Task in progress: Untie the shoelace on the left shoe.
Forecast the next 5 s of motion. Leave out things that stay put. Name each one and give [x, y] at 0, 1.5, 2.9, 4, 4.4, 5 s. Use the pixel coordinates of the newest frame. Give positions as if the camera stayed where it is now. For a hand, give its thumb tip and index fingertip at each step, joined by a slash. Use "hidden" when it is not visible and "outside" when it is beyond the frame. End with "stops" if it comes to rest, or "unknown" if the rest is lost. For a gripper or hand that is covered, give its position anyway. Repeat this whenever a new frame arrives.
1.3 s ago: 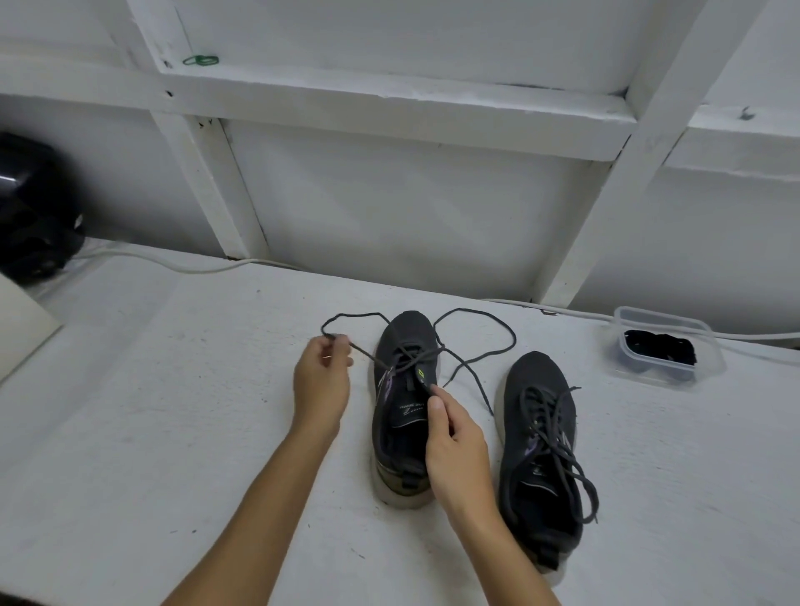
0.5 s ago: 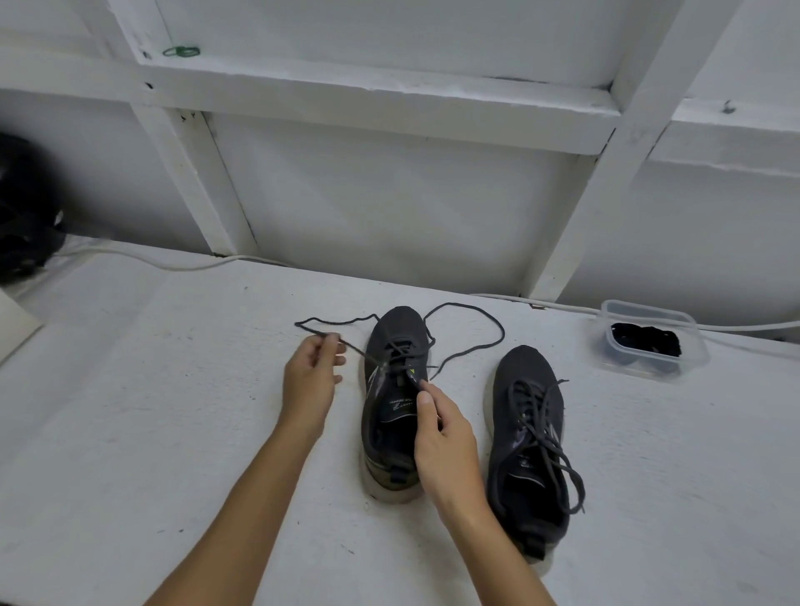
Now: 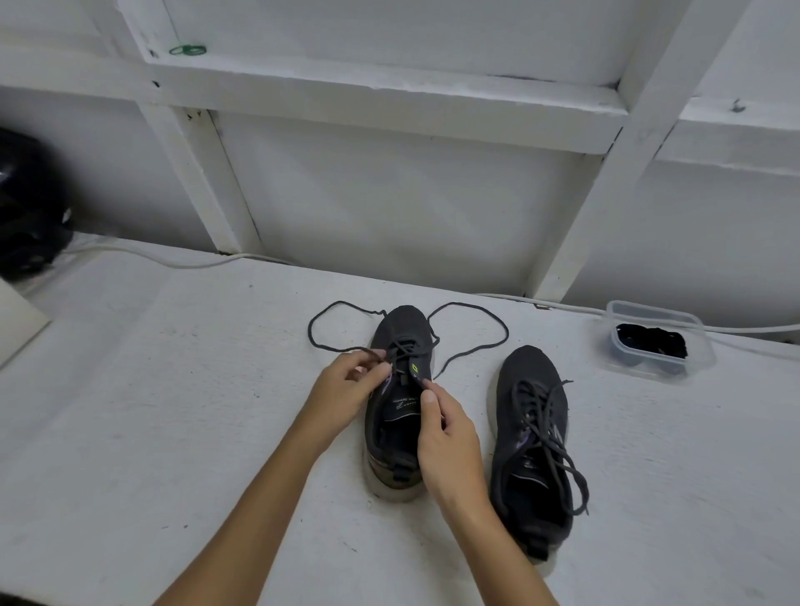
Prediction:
dark gray shoelace: [395, 354] [411, 344] [414, 344] [430, 336] [423, 341] [422, 341]
left hand: [384, 363]/[389, 361] [398, 369]/[391, 354] stops
right hand: [428, 392]/[418, 376] [422, 350]/[422, 357] [429, 342]/[430, 351] [444, 330]/[447, 336] [424, 346]/[422, 353] [428, 344]/[429, 354]

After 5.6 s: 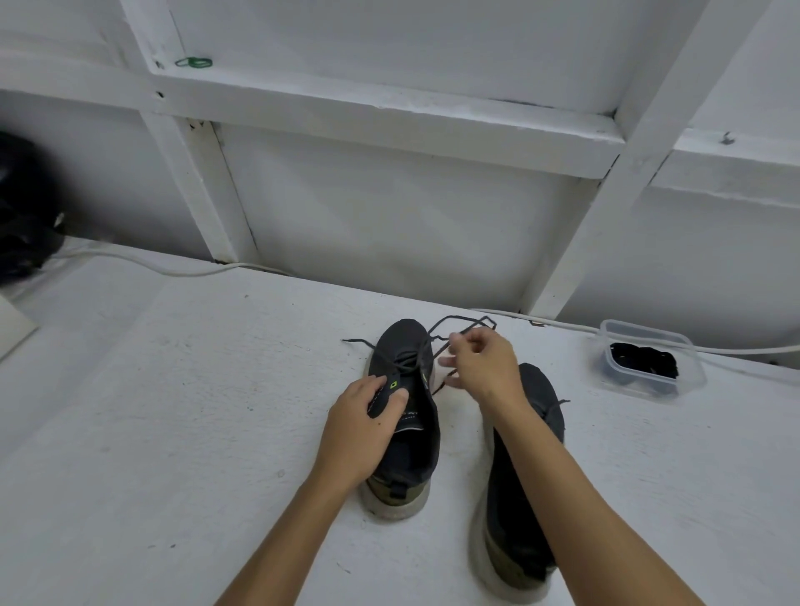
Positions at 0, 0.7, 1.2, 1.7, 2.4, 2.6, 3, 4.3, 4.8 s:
dark gray shoelace: [444, 344] [445, 346] [467, 337] [437, 351] [434, 348] [435, 348] [433, 348] [419, 352] [408, 356]
left hand: [401, 389]/[387, 370] [401, 388]/[387, 371] [402, 389]/[389, 373] [393, 369]/[396, 371] [372, 343]/[375, 352] [387, 350]/[381, 352] [376, 346]/[376, 349] [387, 364]/[387, 365] [388, 365]/[390, 365]
right hand: [453, 332]/[451, 344] [428, 354]/[431, 371] [481, 337]/[477, 343] [421, 389]/[405, 385] [428, 404]/[422, 384] [430, 405]/[424, 385] stops

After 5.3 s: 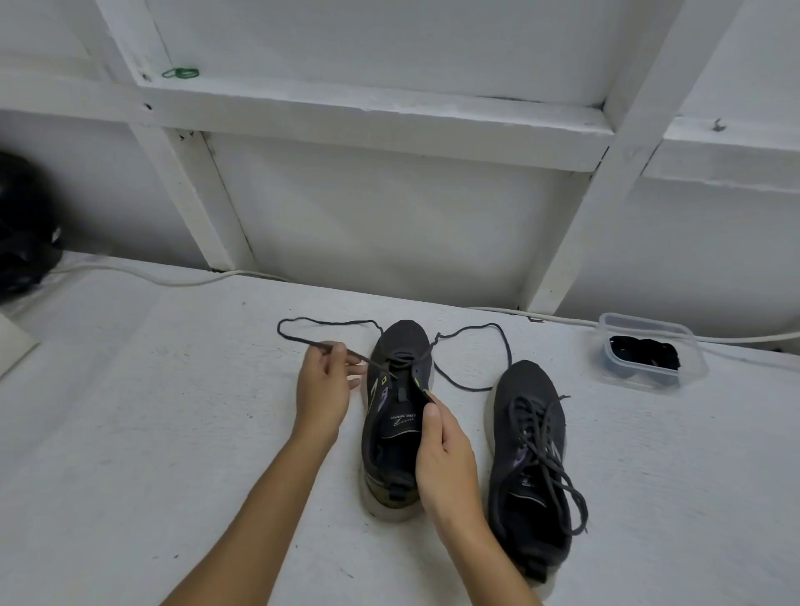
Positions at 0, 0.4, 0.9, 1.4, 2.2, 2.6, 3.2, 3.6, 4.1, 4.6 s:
dark gray shoelace: [388, 359] [381, 357] [409, 357] [406, 352] [406, 354] [408, 354] [416, 350] [421, 347] stops
left hand: [341, 343]/[350, 348] [347, 347]/[354, 353] [392, 384]/[381, 366] [407, 390]/[393, 363] [385, 382]/[391, 365] [381, 384]/[390, 368] [385, 386]/[387, 367] stops
right hand: [432, 406]/[416, 388] [432, 404]/[411, 393] [429, 372]/[420, 377] [423, 345]/[423, 349] [411, 354]/[416, 359] [413, 356]/[414, 354] [433, 339]/[430, 350] [433, 341]/[430, 351] [428, 349]/[441, 363] [422, 352]/[427, 368]

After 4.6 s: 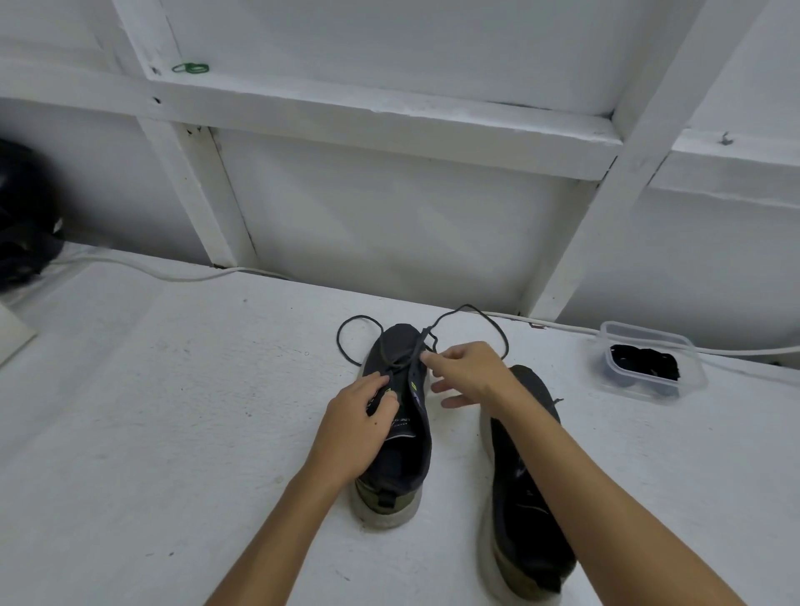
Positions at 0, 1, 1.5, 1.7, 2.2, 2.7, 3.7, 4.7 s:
dark gray shoelace: [424, 347] [451, 340] [446, 336] [448, 333] [458, 333] [457, 333] [446, 332] [442, 327]
left hand: [390, 389]/[388, 369] [390, 391]/[387, 370] [391, 391]/[388, 369] [390, 392]/[387, 369] [386, 391]/[386, 370] [387, 392]/[388, 371] [394, 383]/[408, 367] [404, 361]/[406, 360]
right hand: [424, 356]/[428, 371] [474, 336]/[484, 331] [467, 352]/[461, 345] [425, 361]/[421, 350] [464, 357]/[463, 347] [457, 361]/[448, 358] [426, 362]/[426, 369] [435, 362]/[431, 366]

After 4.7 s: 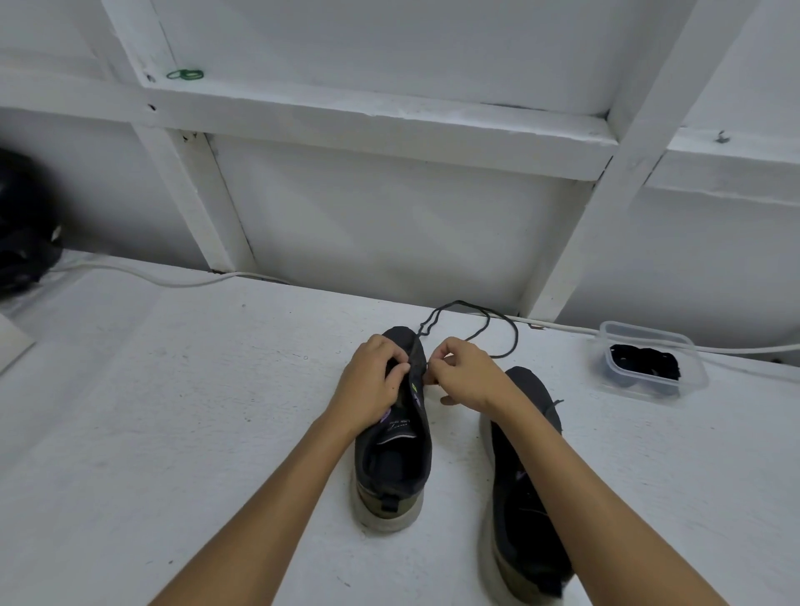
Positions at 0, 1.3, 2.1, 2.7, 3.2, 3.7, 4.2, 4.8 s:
dark gray shoelace: [440, 330] [405, 316] [378, 317] [378, 312] [372, 312] [357, 309] [338, 324] [325, 320]
left hand: [403, 364]/[404, 363] [376, 365]/[378, 360] [331, 335]/[342, 343] [378, 375]/[383, 361] [393, 378]/[390, 365] [379, 367]/[382, 364] [367, 354]/[370, 358] [357, 352]/[361, 358]
right hand: [433, 364]/[430, 369] [411, 405]/[410, 390] [409, 407]/[407, 393] stops

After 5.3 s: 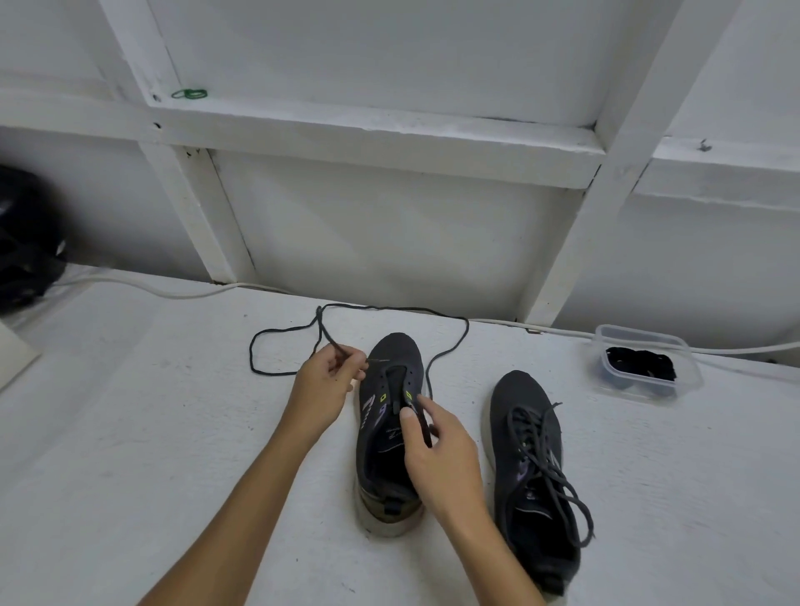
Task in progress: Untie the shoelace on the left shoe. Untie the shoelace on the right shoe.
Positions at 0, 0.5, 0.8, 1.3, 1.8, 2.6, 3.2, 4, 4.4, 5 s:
dark gray shoelace: [326, 326] [370, 338] [374, 351] [424, 355] [493, 341] [517, 315] [518, 318] [507, 369] [541, 332] [525, 342]
left hand: [359, 354]/[363, 357] [392, 351]/[394, 361] [378, 334]/[344, 301] [405, 343]/[371, 348] [476, 386]/[474, 397] [504, 371]/[477, 378] [520, 375]/[492, 377] [509, 276]/[508, 296] [530, 368]/[514, 374] [517, 363]/[505, 372]
right hand: [405, 410]/[410, 391] [407, 376]/[399, 362] [422, 405]/[409, 407] [433, 397]/[412, 377] [495, 294]/[474, 287] [577, 228]/[472, 298] [604, 240]/[465, 311] [596, 255]/[451, 362] [626, 256]/[489, 322] [601, 263]/[470, 338]

